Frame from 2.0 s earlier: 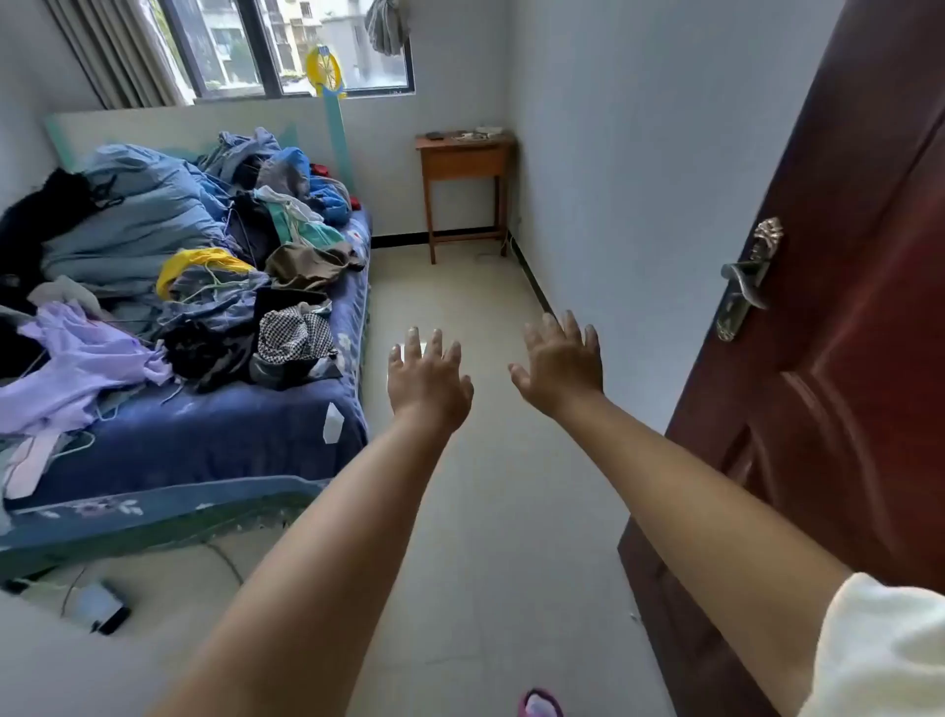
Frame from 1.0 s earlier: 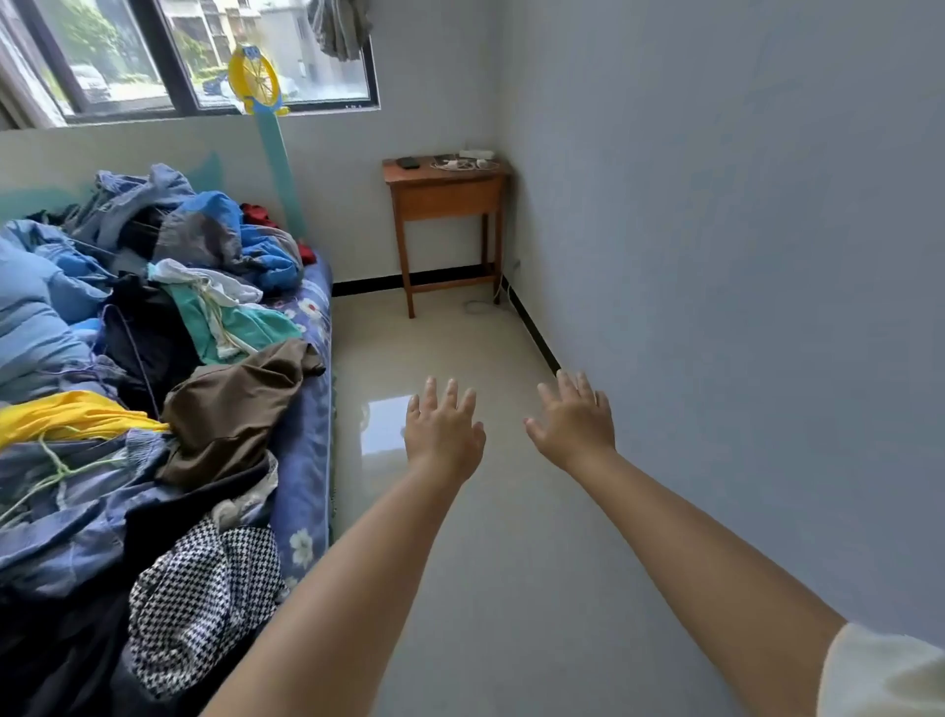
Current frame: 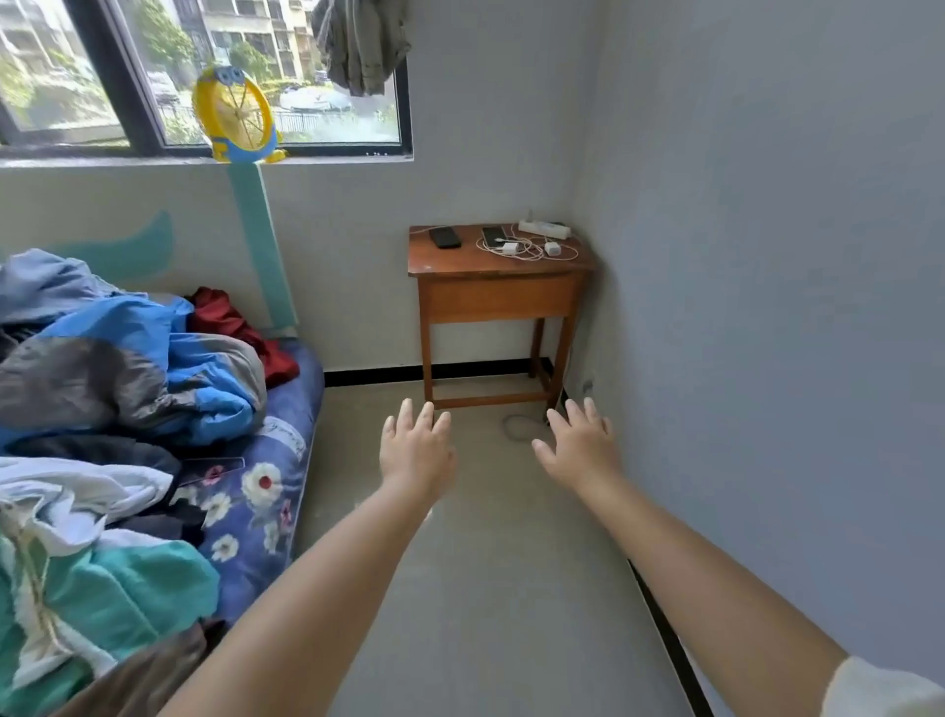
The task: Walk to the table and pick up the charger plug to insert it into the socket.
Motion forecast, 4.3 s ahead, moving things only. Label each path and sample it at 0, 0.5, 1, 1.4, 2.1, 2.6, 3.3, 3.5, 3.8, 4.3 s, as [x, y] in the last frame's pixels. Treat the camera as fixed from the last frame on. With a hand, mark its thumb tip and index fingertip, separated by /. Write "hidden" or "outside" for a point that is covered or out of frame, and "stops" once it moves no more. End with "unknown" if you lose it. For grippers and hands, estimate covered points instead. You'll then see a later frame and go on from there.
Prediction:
small white charger plug: [552, 248] [552, 248] [552, 248] [552, 248] [550, 248] [543, 230] [539, 211] stops
left hand: [447, 440]/[443, 401] [477, 280]/[472, 265] [456, 239]/[453, 229] [473, 234]/[473, 228] [509, 237]/[506, 232] [507, 230]/[503, 224] stops
right hand: [535, 437]/[549, 407] [530, 286]/[539, 276] [505, 243]/[513, 237] [520, 242]/[531, 240] [544, 248]/[550, 245] [540, 232]/[541, 227] [539, 211]/[543, 209] stops

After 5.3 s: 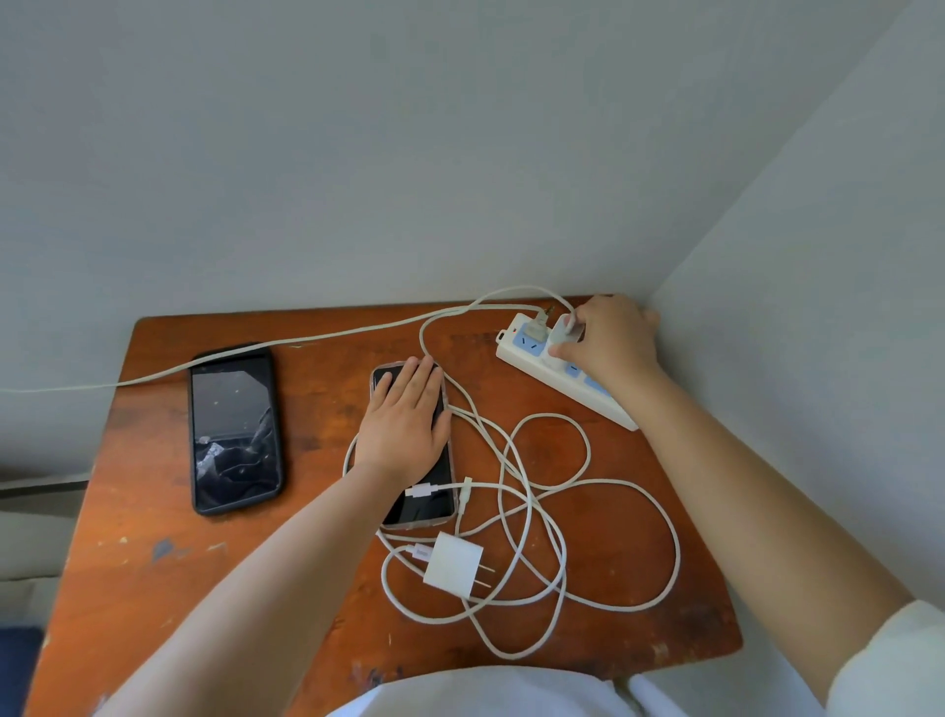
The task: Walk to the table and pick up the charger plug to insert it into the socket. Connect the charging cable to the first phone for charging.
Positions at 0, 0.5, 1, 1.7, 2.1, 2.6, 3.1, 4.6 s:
left hand: [449, 399]/[437, 354] [451, 400]/[437, 354] [450, 400]/[436, 354] [415, 433]/[420, 386] [385, 488]/[395, 430] [384, 487]/[394, 428] [386, 492]/[396, 430] [366, 492]/[398, 430]
right hand: [549, 333]/[574, 320] [550, 340]/[576, 324] [550, 342]/[576, 326] [517, 474]/[526, 455] [446, 602]/[482, 553] [455, 572]/[473, 515] [455, 589]/[469, 529] [467, 536]/[499, 498]

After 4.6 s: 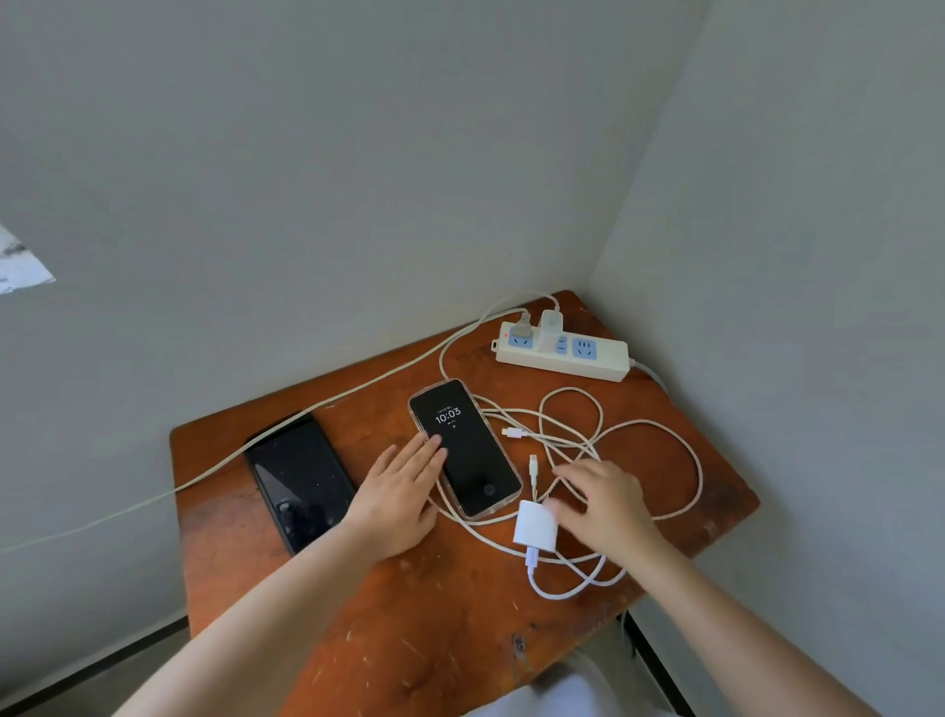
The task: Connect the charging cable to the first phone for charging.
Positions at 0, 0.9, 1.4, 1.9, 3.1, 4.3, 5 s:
phone in black case: [303, 480] [303, 480] [303, 480] [315, 499] [355, 544] [368, 553] [365, 546]
large square white charger plug: [536, 525] [626, 468] stops
off-white charging cable: [543, 444] [543, 444] [450, 514] [413, 550] [428, 556] [435, 566] [437, 569]
left hand: [443, 496]/[450, 436] [447, 492]/[471, 431] [282, 591]/[351, 485] [339, 552]/[377, 485] [377, 614]/[381, 502] [391, 623]/[393, 506] [388, 625]/[393, 512]
right hand: [541, 492]/[549, 458] [529, 498]/[540, 469] [457, 522]/[449, 500] [410, 545]/[409, 534] [445, 573]/[446, 563] [452, 591]/[455, 584] [456, 570]/[457, 570]

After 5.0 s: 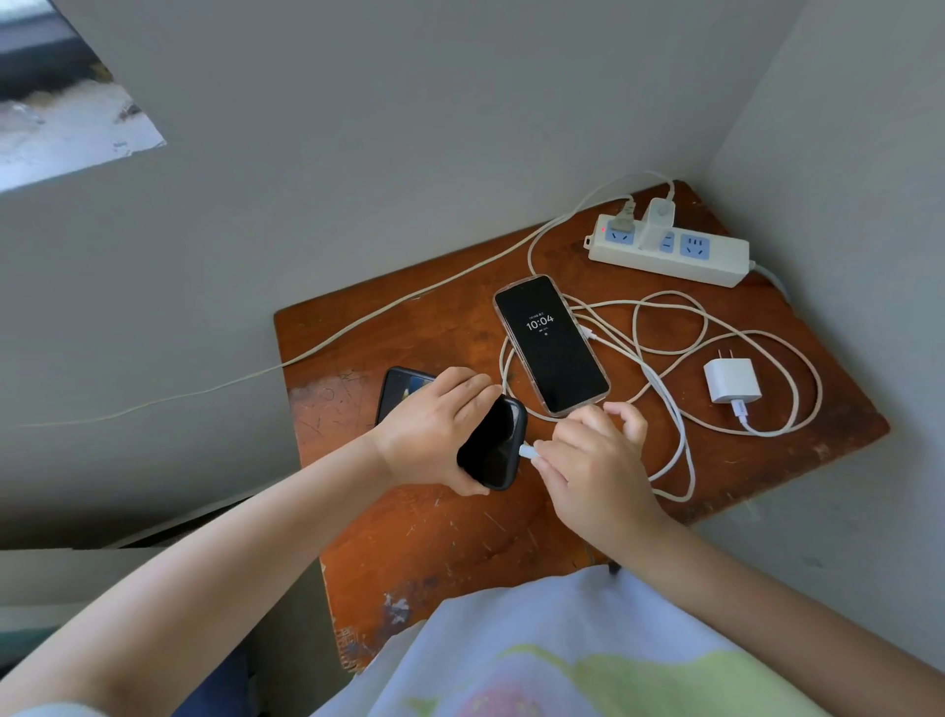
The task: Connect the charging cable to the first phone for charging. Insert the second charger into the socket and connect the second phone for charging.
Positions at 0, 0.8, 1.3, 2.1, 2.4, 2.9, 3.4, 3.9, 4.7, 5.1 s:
phone in black case: [455, 427] [461, 424] [463, 433] [428, 412] stops
large square white charger plug: [731, 380] [731, 380] [731, 380] [731, 380] [731, 380] [731, 380] [731, 380] [731, 380] [756, 222] [725, 226]
off-white charging cable: [530, 451] [536, 452] [543, 453] [631, 487] stops
left hand: [475, 498]/[482, 399] [480, 502]/[488, 404] [505, 484]/[508, 384] [433, 470]/[492, 407] [414, 465]/[486, 417] [537, 410]/[520, 361] [551, 362]/[512, 324] [548, 363]/[511, 323] [551, 354]/[518, 314] [582, 313]/[546, 278]
right hand: [543, 458]/[546, 457] [548, 461]/[553, 457] [559, 460]/[558, 456] [562, 478]/[560, 450] [560, 487]/[559, 450] [598, 447]/[595, 438] [636, 431]/[630, 400] [718, 311]/[709, 304] [741, 245]/[746, 204] [711, 226]/[718, 214]

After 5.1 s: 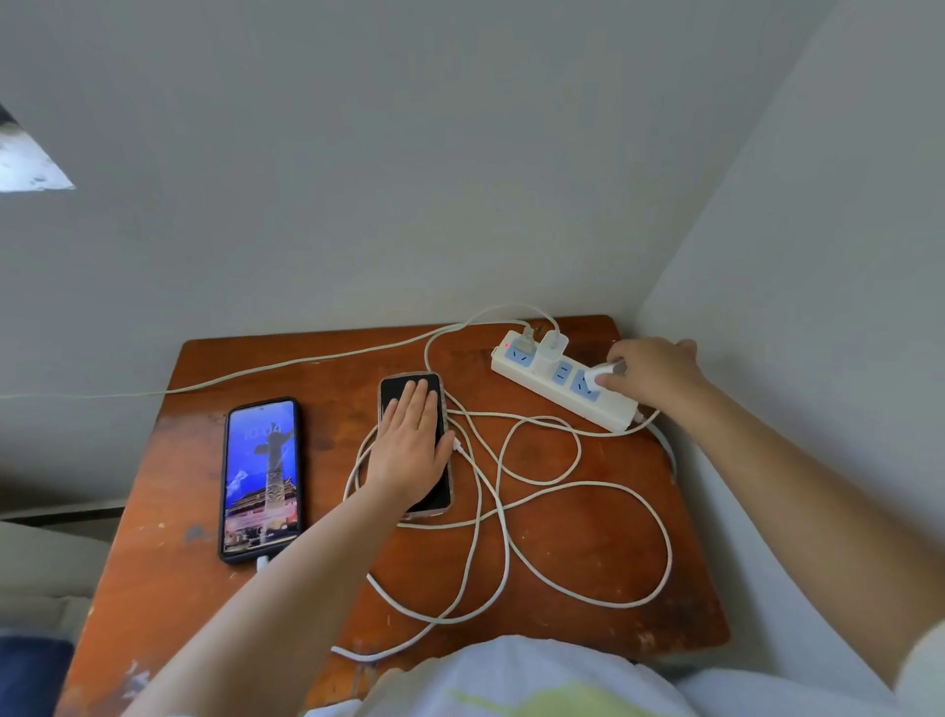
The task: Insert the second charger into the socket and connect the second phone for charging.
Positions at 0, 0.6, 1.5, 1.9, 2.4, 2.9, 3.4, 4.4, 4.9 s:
bright white charging cable: [506, 554] [506, 554] [506, 554] [506, 554] [506, 554] [506, 554] [506, 554] [506, 554] [498, 469]
left hand: [450, 421]/[429, 377] [456, 426]/[431, 382] [456, 426]/[432, 382] [456, 426]/[434, 382] [456, 425]/[434, 381] [457, 424]/[434, 381] [456, 424]/[433, 380] [390, 482]/[444, 437] [383, 475]/[461, 455]
right hand: [595, 371]/[611, 361] [605, 355]/[608, 338] [592, 347]/[590, 336] [601, 373]/[596, 357] [588, 383]/[589, 350] [582, 387]/[589, 349] [586, 393]/[588, 348] [538, 451]/[538, 428] [512, 479]/[500, 452]

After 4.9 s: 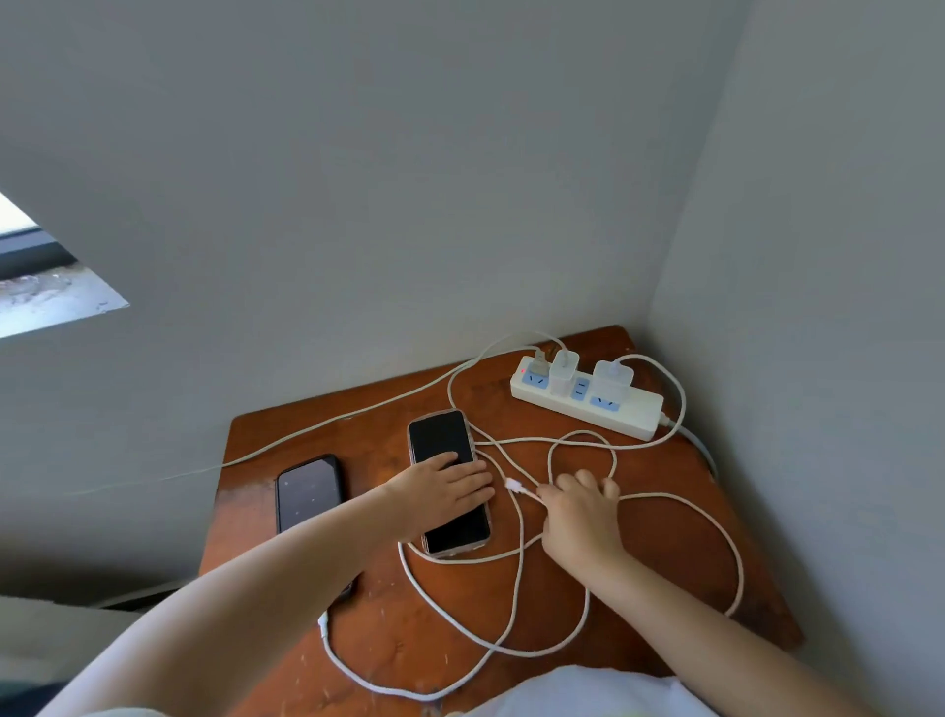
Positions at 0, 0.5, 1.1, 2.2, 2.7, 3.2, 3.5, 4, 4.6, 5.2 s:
phone in clear case: [449, 483] [456, 482] [453, 458] [457, 466] [458, 464] [459, 460] [460, 463] [461, 463] [420, 478] [396, 519]
bright white charging cable: [529, 494] [540, 495] [525, 469] [526, 487] [521, 479] [523, 469] [524, 474] [528, 471] [533, 594] [533, 594]
left hand: [423, 515]/[494, 485] [443, 511]/[501, 460] [458, 498]/[474, 411] [471, 507]/[485, 420] [467, 503]/[482, 416] [473, 498]/[482, 411] [474, 501]/[487, 416] [479, 501]/[490, 414] [403, 504]/[453, 441] [384, 542]/[446, 519]
right hand: [546, 502]/[531, 477] [555, 499]/[546, 494] [539, 496]/[535, 479] [535, 472]/[531, 482] [522, 468]/[524, 474] [540, 495]/[545, 498] [521, 461]/[523, 462] [554, 498]/[557, 504] [518, 534]/[516, 517] [532, 572]/[520, 546]

